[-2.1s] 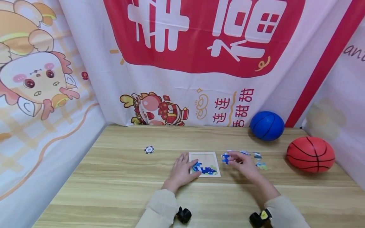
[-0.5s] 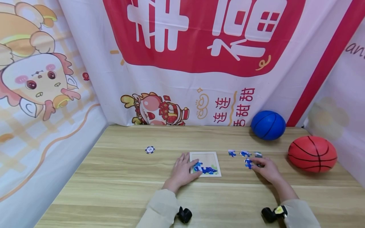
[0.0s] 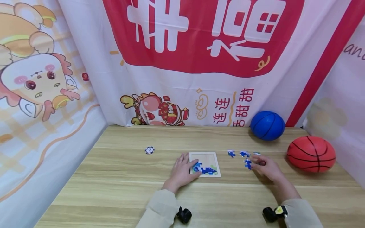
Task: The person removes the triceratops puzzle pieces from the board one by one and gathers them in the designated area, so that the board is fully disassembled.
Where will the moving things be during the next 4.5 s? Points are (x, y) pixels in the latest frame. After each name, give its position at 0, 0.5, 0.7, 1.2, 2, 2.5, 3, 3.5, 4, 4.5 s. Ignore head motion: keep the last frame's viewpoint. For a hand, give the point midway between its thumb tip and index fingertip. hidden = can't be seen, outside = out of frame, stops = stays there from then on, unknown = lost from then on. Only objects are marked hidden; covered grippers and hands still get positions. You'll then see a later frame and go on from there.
light blue puzzle piece: (197, 165) (197, 165) (197, 165) (197, 165) (197, 163) (199, 162) (211, 157) (237, 157) (238, 161) (235, 163)
right hand: (247, 160) (225, 157) (212, 158) (198, 162) (196, 162) (197, 161) (209, 157) (236, 156) (236, 160) (234, 162)

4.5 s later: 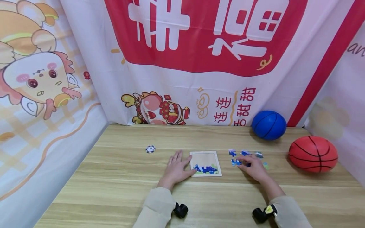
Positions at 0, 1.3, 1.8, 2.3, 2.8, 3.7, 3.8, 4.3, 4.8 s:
blue and green corner puzzle piece: (213, 170) (213, 170) (213, 170) (214, 169) (214, 169) (213, 169) (213, 169) (226, 166) (258, 168)
right hand: (235, 161) (212, 169) (212, 170) (212, 170) (212, 169) (212, 168) (212, 168) (224, 164) (258, 167)

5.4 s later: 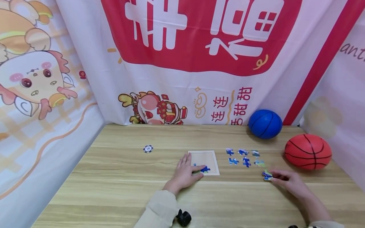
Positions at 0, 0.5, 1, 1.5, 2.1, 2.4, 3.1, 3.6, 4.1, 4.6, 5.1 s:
blue and white edge puzzle piece: (205, 169) (205, 169) (205, 169) (205, 169) (204, 169) (204, 169) (204, 169) (205, 169) (205, 169) (207, 166) (233, 163)
right hand: (266, 173) (263, 174) (264, 171) (233, 159) (204, 168) (203, 169) (202, 169) (202, 169) (203, 169) (206, 166) (232, 164)

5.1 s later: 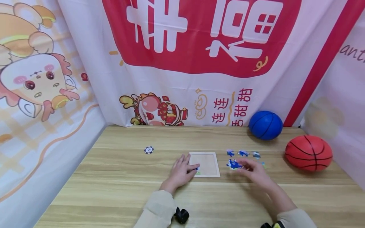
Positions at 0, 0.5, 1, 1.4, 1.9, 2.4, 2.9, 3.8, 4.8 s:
blue and white edge puzzle piece: (234, 164) (257, 171) (254, 176) (252, 175) stops
right hand: (233, 165) (256, 171) (252, 174) (250, 174) (250, 174) (240, 165) (209, 162) (195, 169) (195, 168)

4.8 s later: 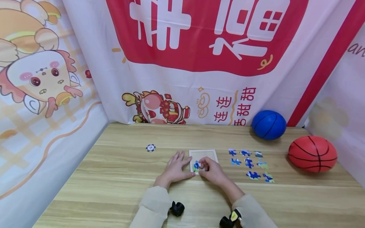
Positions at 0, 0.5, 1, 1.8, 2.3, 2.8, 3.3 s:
blue and green corner puzzle piece: (197, 167) (196, 167) (197, 167) (220, 165) (240, 167) (239, 171) hidden
right hand: (196, 167) (195, 166) (195, 166) (217, 164) (238, 167) (237, 171) unknown

